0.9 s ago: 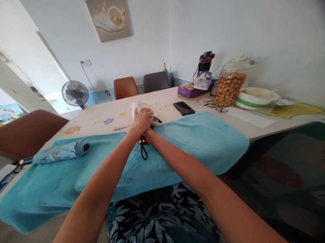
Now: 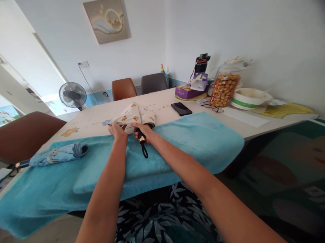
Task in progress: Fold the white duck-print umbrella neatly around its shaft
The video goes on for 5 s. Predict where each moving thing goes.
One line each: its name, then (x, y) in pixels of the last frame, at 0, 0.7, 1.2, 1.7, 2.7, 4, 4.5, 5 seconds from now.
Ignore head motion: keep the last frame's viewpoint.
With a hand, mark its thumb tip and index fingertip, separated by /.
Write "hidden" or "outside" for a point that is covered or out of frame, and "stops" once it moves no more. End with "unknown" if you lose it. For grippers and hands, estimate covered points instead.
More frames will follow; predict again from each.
white duck-print umbrella: (135, 117) (136, 115) (143, 109) (136, 112) (125, 119) (136, 116) (133, 118) (130, 117)
left hand: (117, 122)/(114, 120) (116, 123)/(114, 121) (117, 122)/(115, 118) (132, 113)/(129, 109) (114, 112)/(120, 109) (139, 117)/(133, 113) (151, 126)/(153, 123) (114, 114)/(116, 115)

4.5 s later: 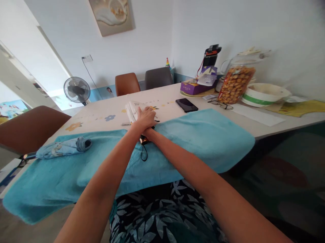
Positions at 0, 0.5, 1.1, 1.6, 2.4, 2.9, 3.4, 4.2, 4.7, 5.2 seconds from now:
white duck-print umbrella: (136, 113) (133, 113) (136, 112) (138, 110) (135, 108) (129, 112) (134, 110) (135, 112) (134, 113) (138, 114)
left hand: (154, 123)/(157, 119) (117, 109)/(119, 110) (114, 119)/(111, 119) (114, 122)/(111, 120) (132, 108)/(129, 105) (122, 107)/(130, 105) unknown

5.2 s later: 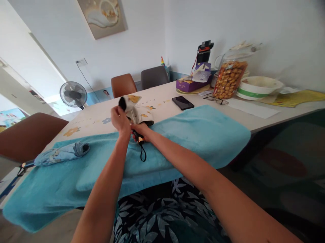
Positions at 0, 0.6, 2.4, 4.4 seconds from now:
white duck-print umbrella: (134, 115) (133, 114) (125, 115) (132, 115)
left hand: (119, 109)/(122, 110) (110, 124)/(105, 121) (124, 113)/(127, 111) (110, 123)/(105, 119)
right hand: (127, 127)/(131, 128) (129, 119)/(133, 124) (124, 131)/(128, 132) unknown

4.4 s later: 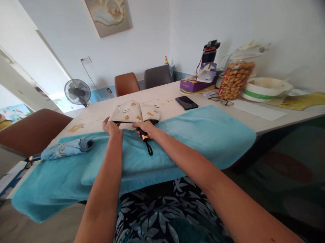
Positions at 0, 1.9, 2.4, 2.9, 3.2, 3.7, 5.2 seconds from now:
white duck-print umbrella: (135, 114) (135, 111) (129, 114) (136, 111) (134, 110) (141, 112) (137, 111)

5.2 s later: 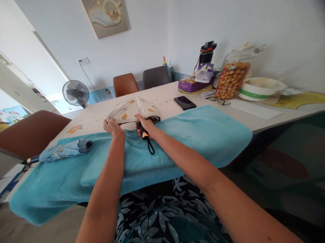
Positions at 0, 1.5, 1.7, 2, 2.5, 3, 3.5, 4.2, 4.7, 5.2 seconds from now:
white duck-print umbrella: (136, 111) (144, 107) (140, 108) (131, 112) (127, 116) (131, 113) (134, 114) (135, 116) (135, 113) (137, 111)
right hand: (136, 114)/(137, 123) (135, 120)/(139, 122) (132, 126)/(135, 128) (130, 130)/(134, 133) (126, 132)/(129, 134) (127, 129)/(130, 132) (129, 127)/(132, 128) (130, 128)/(133, 128) (135, 116)/(136, 122) (135, 120)/(139, 123)

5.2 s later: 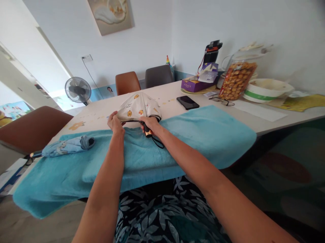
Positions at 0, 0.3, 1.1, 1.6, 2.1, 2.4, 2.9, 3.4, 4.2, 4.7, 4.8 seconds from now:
white duck-print umbrella: (140, 109) (139, 109) (144, 106) (134, 111) (128, 115) (126, 119) (139, 107) (137, 109) (144, 112) (145, 113) (141, 113)
left hand: (118, 117)/(118, 113) (123, 119)/(124, 115) (132, 110)/(133, 107) (126, 105)/(129, 105) (119, 108)/(123, 104) (103, 111)/(114, 105) (125, 106)/(129, 109) (134, 109)/(135, 110) (150, 119)/(148, 111) (139, 106)/(141, 104) (129, 105)/(129, 104)
right hand: (138, 119)/(141, 121) (139, 113)/(141, 118) (137, 120)/(140, 123) (132, 129)/(136, 132) (128, 131)/(128, 132) (129, 134)/(131, 136) (132, 125)/(137, 130) (130, 128)/(130, 128) (133, 124)/(135, 127) stops

